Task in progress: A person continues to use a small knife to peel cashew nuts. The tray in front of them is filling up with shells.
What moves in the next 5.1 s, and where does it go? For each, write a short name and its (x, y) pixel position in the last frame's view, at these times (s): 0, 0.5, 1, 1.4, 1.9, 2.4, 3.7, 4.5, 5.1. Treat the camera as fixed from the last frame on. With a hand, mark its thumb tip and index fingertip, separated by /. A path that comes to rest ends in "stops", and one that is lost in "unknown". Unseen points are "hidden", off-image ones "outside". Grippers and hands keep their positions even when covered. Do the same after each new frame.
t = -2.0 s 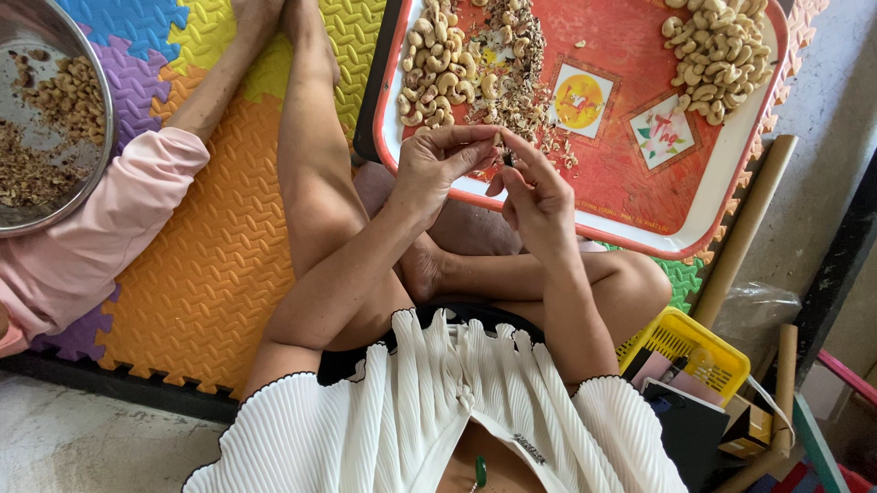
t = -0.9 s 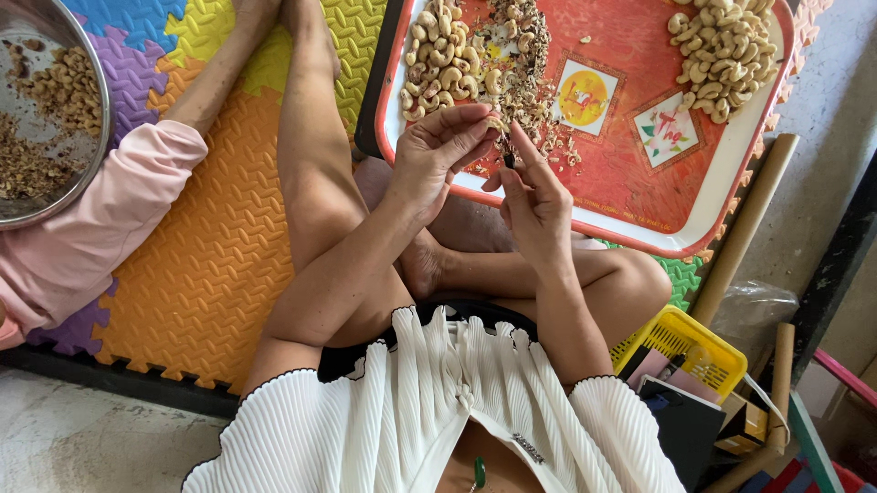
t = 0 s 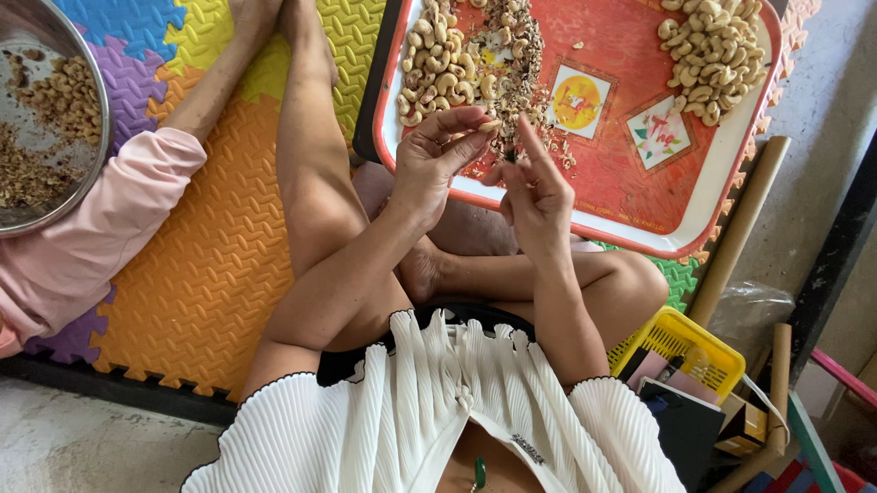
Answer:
small black-handled knife: (513, 155) (506, 155) (511, 162) (508, 162) (509, 161) (510, 156) (503, 154) (568, 161) (573, 208)
left hand: (483, 132)/(478, 112) (490, 141)/(484, 119) (492, 139)/(488, 118) (492, 139)/(487, 116) (491, 139)/(486, 116) (490, 137)/(486, 114) (489, 130)/(483, 114) (622, 54)/(642, 43) (723, 15)/(727, 10)
right hand: (510, 167)/(523, 120) (502, 168)/(507, 129) (508, 176)/(519, 134) (503, 176)/(514, 132) (504, 171)/(510, 131) (506, 166)/(513, 127) (503, 165)/(506, 125) (573, 180)/(573, 137) (584, 221)/(573, 184)

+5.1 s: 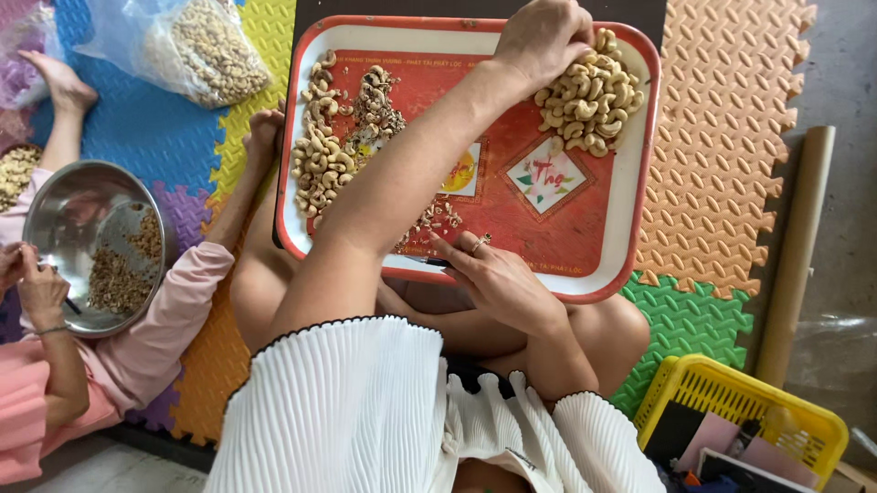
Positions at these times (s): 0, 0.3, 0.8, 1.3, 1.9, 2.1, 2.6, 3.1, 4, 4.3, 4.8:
small black-handled knife: (438, 263) (451, 257) (427, 245) (401, 234) (384, 236) (358, 241) (356, 251) (362, 255) (344, 251) (364, 238) (355, 247)
cashew nut: hidden hidden hidden hidden (321, 195) (341, 210) (353, 225) (353, 231) (361, 221) (353, 213) (350, 222)
right hand: (455, 273)/(433, 241) (460, 266)/(447, 234) (440, 254)/(420, 229) (411, 241)/(388, 215) (391, 246)/(378, 214) (364, 248)/(346, 218) (365, 255)/(350, 222) (373, 257)/(355, 226) (346, 246)/(328, 217) (370, 243)/(353, 219) (358, 250)/(343, 216)

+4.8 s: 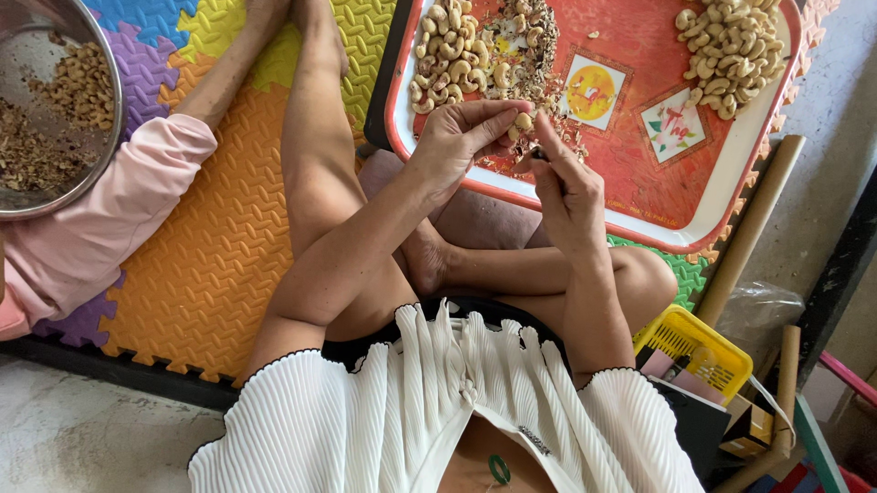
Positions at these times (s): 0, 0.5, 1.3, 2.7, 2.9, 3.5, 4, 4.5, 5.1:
small black-handled knife: (539, 155) (529, 161) (528, 153) (540, 134) (560, 173) (535, 154) stops
right hand: (536, 159)/(541, 114) (530, 168)/(537, 118) (535, 157)/(531, 121) (545, 142)/(536, 108) (556, 140)/(546, 104) (535, 165)/(543, 115) (534, 164)/(535, 120) (531, 158)/(537, 113) (527, 155)/(526, 112)

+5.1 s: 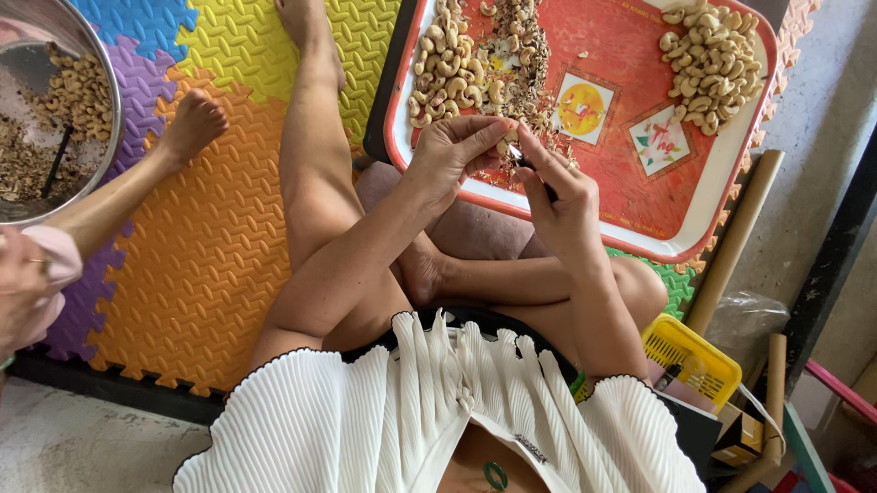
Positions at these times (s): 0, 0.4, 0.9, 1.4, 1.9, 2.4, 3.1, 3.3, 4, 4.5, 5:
small black-handled knife: (529, 167) (521, 165) (532, 159) (542, 153) (552, 147) (523, 165) (529, 162) (531, 161) (521, 159) (516, 153) (516, 151)
cashew nut: (507, 140) (506, 138) (504, 138) (502, 134) (502, 130) (505, 136) (505, 140) (508, 144) (503, 118) stops
left hand: (505, 125)/(508, 124) (502, 124)/(506, 125) (499, 126)/(507, 129) (497, 125)/(505, 127) (495, 126)/(502, 118) (499, 133)/(504, 119) (497, 135)/(506, 131) (500, 137)/(510, 134) (489, 118)/(492, 109) (500, 129)/(501, 109) (499, 132)/(502, 113)
right hand: (522, 169)/(521, 129) (528, 166)/(520, 131) (536, 163)/(515, 133) (532, 154)/(514, 123) (548, 152)/(552, 107) (519, 173)/(520, 140) (527, 166)/(515, 139) (532, 168)/(524, 136) (521, 166)/(527, 121) (515, 160)/(518, 119) (517, 155)/(517, 118)

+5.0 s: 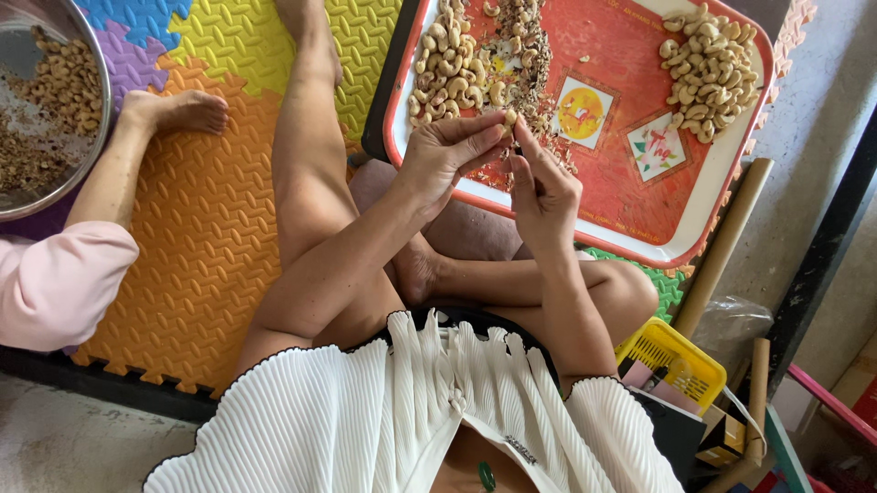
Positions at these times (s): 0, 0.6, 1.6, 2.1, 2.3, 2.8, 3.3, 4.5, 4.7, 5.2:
small black-handled knife: (518, 152) (516, 155) (528, 192) (516, 159) (516, 157) (519, 157) (519, 159) (537, 140) (506, 144) (503, 142)
cashew nut: (508, 119) (508, 118) (502, 119) (503, 122) (504, 125) (506, 133) (510, 133) (491, 99) (486, 98) (494, 104)
left hand: (501, 132)/(504, 113) (495, 121)/(503, 108) (492, 118)/(499, 106) (491, 121)/(502, 110) (495, 121)/(504, 111) (497, 129)/(507, 117) (509, 140)/(509, 121) (483, 106)/(488, 87) (478, 102)/(482, 89) (482, 108)/(486, 104)
right hand: (519, 156)/(520, 119) (514, 162)/(523, 119) (529, 158)/(532, 117) (513, 167)/(523, 124) (514, 166)/(523, 124) (517, 164)/(526, 128) (516, 166)/(532, 123) (535, 153)/(537, 107) (506, 156)/(512, 108) (503, 145)/(507, 105)

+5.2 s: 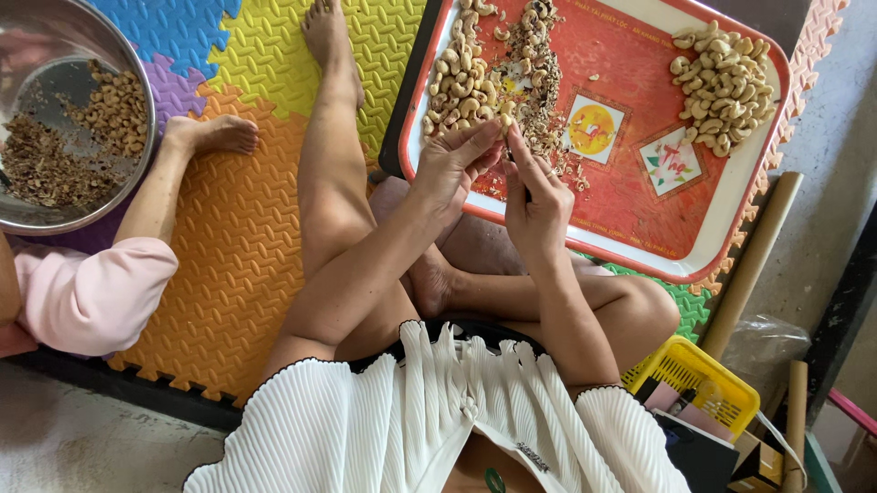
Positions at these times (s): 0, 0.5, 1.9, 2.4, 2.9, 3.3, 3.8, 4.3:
small black-handled knife: (511, 159) (522, 159) (538, 171) (544, 169) (534, 165) (531, 163) (538, 149) (558, 162)
cashew nut: (504, 123) (514, 126) (521, 140) (526, 140) (527, 137) stops
left hand: (493, 127)/(497, 123) (511, 131)/(509, 124) (507, 135)/(515, 125) (514, 144)/(521, 125) stops
right hand: (512, 162)/(513, 124) (518, 166)/(526, 134) (536, 180)/(544, 144) (539, 178)/(554, 135) (530, 171)/(538, 138) (529, 165)/(529, 134) (538, 160)/(544, 126) (553, 170)/(564, 134)

